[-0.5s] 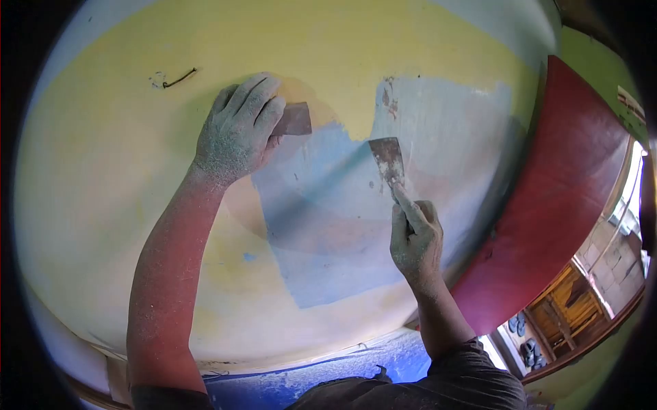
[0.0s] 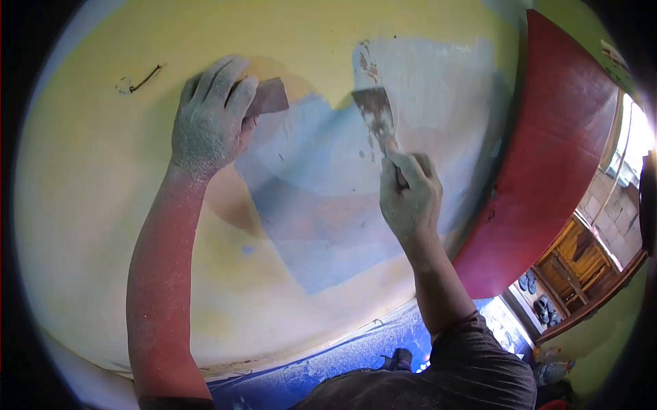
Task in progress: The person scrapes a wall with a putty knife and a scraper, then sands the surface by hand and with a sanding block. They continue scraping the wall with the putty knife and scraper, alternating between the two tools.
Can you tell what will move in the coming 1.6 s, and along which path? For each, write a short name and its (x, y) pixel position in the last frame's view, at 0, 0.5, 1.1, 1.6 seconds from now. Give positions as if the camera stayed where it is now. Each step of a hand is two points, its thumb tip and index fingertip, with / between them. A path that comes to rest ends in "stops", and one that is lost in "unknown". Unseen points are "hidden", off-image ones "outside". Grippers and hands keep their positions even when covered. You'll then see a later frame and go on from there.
putty knife with handle: (379, 123) (380, 139) (378, 119) (379, 103)
right hand: (391, 162)/(387, 145) (392, 176)/(388, 160) (393, 156)/(389, 147) (396, 142)/(391, 124)

